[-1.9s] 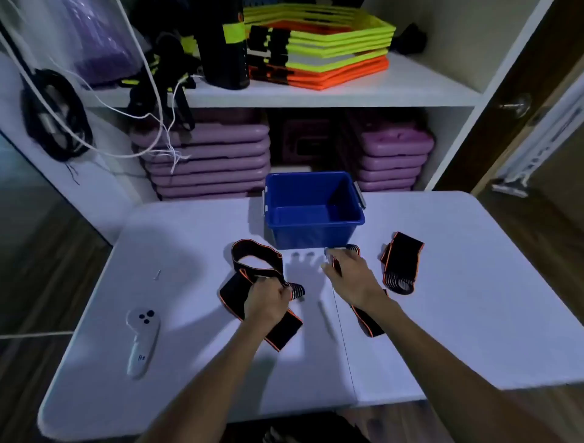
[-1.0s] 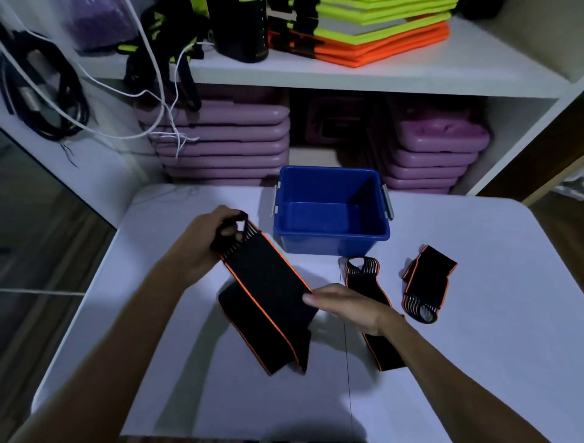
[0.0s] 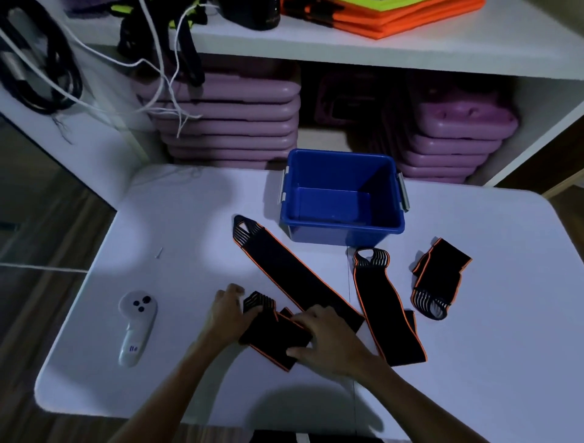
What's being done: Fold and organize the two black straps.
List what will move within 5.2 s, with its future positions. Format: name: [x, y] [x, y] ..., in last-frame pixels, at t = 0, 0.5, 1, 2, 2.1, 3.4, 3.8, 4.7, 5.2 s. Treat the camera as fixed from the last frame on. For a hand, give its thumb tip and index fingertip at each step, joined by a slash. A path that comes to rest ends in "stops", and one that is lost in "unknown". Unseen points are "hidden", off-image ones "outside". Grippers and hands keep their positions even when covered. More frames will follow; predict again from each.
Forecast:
black strap with orange edges: [294, 274] [294, 274] [292, 270] [288, 261] [288, 262] [285, 268] [264, 279] [263, 281] [260, 275]
black strap with orange edges: [272, 333] [263, 328] [289, 278] [290, 261] [290, 262] [287, 268] [265, 278] [262, 283] [259, 276]
left hand: [259, 307]/[244, 295] [247, 282]/[246, 281] [242, 212]/[236, 204] [240, 212]/[235, 212] [243, 214]/[236, 214] [225, 210]/[224, 204] [267, 319]/[268, 307] [281, 355]/[281, 338] [267, 316]/[260, 311]
right hand: [287, 351]/[291, 317] [291, 339]/[307, 343] [325, 285]/[325, 288] [312, 318]/[319, 287] [313, 317]/[319, 288] [315, 338]/[324, 298] [306, 365]/[295, 332] [295, 345]/[288, 327] [285, 314]/[286, 306]

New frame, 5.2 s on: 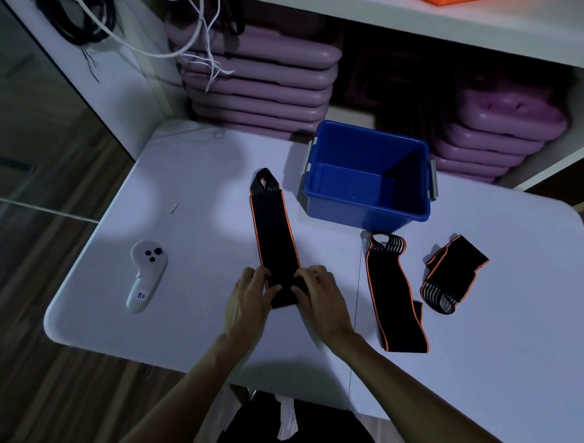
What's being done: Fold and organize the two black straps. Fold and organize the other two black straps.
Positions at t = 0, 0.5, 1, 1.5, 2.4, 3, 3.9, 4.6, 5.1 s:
black strap with orange edges: [275, 242] [273, 243] [283, 248] [285, 255] [286, 255] [293, 262] [312, 245] [308, 242] [314, 246]
black strap with orange edges: [275, 242] [273, 243] [283, 248] [285, 255] [286, 255] [293, 262] [312, 245] [308, 242] [314, 246]
left hand: [276, 284]/[269, 279] [279, 314]/[274, 295] [271, 278]/[270, 270] [277, 296]/[273, 281] [282, 292]/[275, 273] [281, 257]/[270, 270] [305, 245]/[301, 245] [351, 262]/[352, 251] [389, 245]/[376, 253]
right hand: [294, 285]/[295, 277] [299, 299]/[294, 281] [294, 277]/[290, 271] [293, 305]/[297, 277] [298, 298]/[302, 264] [302, 265]/[308, 257] [323, 257]/[329, 236] [400, 315]/[412, 300] [408, 331]/[419, 330]

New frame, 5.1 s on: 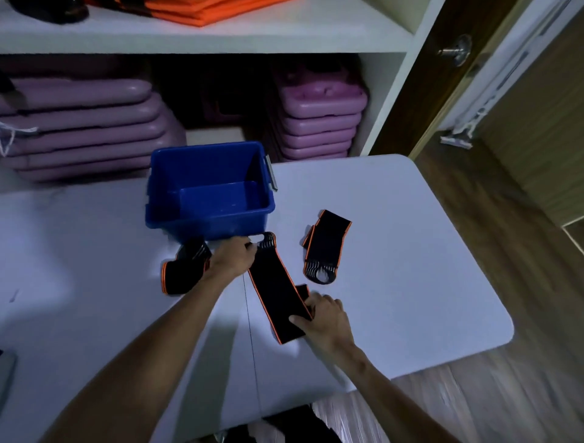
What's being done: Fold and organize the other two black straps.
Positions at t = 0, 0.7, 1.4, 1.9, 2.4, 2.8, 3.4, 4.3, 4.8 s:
black strap with orange edges: [276, 290] [243, 298] [203, 342] [197, 346] stops
black strap with orange edges: [326, 245] [326, 245] [326, 245] [328, 242] [324, 245] [301, 282] [163, 386] [184, 336] [189, 332]
left hand: [254, 243]/[249, 254] [193, 248]/[191, 253] [128, 294]/[130, 291] [334, 280]/[330, 270] [312, 270]/[309, 267] [273, 292]/[272, 277] [87, 310]/[87, 297] [62, 322]/[68, 317] [86, 327]/[82, 338]
right hand: [292, 315]/[305, 309] [307, 361]/[292, 326] [260, 358]/[270, 327] [355, 284]/[354, 274] [347, 259]/[342, 243] [291, 280]/[280, 274] [216, 334]/[223, 333] [185, 317]/[191, 318] [202, 335]/[207, 310]

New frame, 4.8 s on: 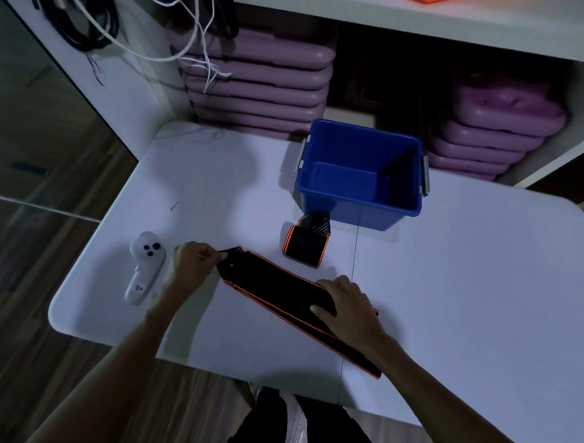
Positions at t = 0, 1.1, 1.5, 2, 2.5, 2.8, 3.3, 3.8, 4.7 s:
black strap with orange edges: [299, 322] [291, 298] [285, 290] [292, 294] [281, 307] [277, 302] [278, 301] [278, 299] [273, 286]
black strap with orange edges: [290, 294] [292, 297] [286, 289] [292, 294] [282, 311] [279, 309] [284, 309] [284, 307] [277, 292]
left hand: [224, 255]/[219, 262] [221, 248]/[221, 250] [205, 238]/[212, 242] [252, 263]/[253, 252] [259, 304]/[264, 290] [317, 418]/[307, 391] [318, 390]/[308, 377] [294, 364]/[290, 356] [280, 327]/[280, 326]
right hand: [311, 305]/[318, 283] [329, 350]/[340, 318] [329, 343]/[341, 311] [323, 355]/[336, 316] [326, 394]/[315, 349] [329, 387]/[315, 353] [327, 379]/[317, 356] [309, 351]/[311, 347] [299, 315]/[295, 309]

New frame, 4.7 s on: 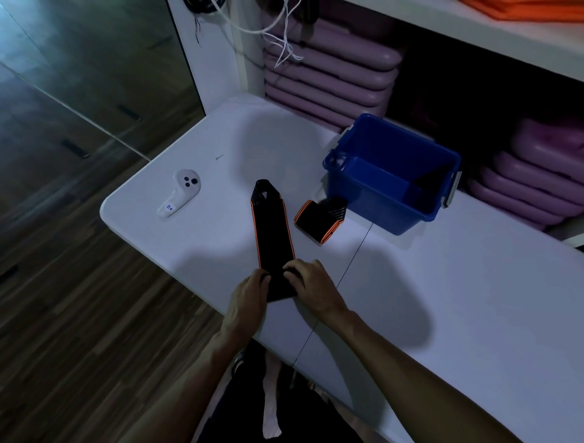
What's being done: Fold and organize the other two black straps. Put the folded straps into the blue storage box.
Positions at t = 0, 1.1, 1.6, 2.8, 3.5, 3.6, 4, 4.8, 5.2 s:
black strap with orange edges: [273, 239] [274, 247] [272, 237] [279, 237] [276, 246] [277, 249] [275, 236] [364, 162] [359, 173]
black strap with orange edges: [273, 239] [274, 247] [272, 237] [279, 237] [276, 246] [277, 249] [275, 236] [364, 162] [359, 173]
left hand: [267, 277]/[268, 278] [274, 309]/[270, 288] [264, 259]/[259, 261] [267, 242]/[266, 235] [270, 248]/[258, 254] [271, 250]/[266, 262] [269, 228]/[269, 232] [358, 141]/[358, 122] [316, 161]/[320, 149]
right hand: [286, 272]/[285, 268] [290, 306]/[290, 279] [279, 257]/[283, 250] [286, 252]/[292, 235] [280, 253]/[286, 249] [282, 255]/[287, 250] [284, 230]/[295, 229] [371, 164]/[373, 160] [366, 177]/[383, 169]

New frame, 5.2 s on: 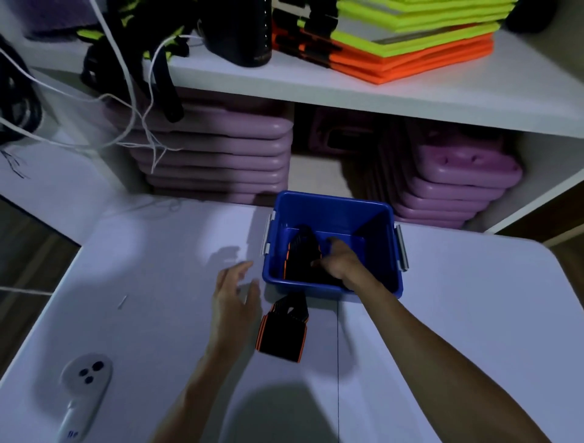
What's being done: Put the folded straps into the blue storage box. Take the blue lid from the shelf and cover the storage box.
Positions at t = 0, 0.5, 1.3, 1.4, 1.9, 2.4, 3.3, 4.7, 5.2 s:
black strap with orange edges: [283, 332] [287, 331] [333, 297] [351, 250] [346, 265] [355, 273] hidden hidden hidden
black strap with orange edges: [283, 332] [287, 331] [333, 297] [351, 250] [346, 265] [355, 273] hidden hidden hidden
black strap with orange edges: [302, 258] [310, 270] [310, 270] [310, 270] [310, 270] [310, 270] hidden hidden hidden
black strap with orange edges: [302, 258] [310, 270] [310, 270] [310, 270] [310, 270] [310, 270] hidden hidden hidden
blue lid with handle: hidden hidden hidden hidden hidden hidden hidden [354, 259] [335, 243]
left hand: [254, 279]/[252, 261] [276, 331]/[266, 333] [319, 296]/[299, 286] [341, 257]/[322, 246] [329, 249]/[327, 236] [345, 211]/[341, 194] unknown
right hand: [313, 264]/[324, 243] [293, 338]/[303, 342] [348, 288]/[348, 281] [365, 244]/[371, 229] [346, 258]/[361, 244] [369, 213]/[377, 197] unknown

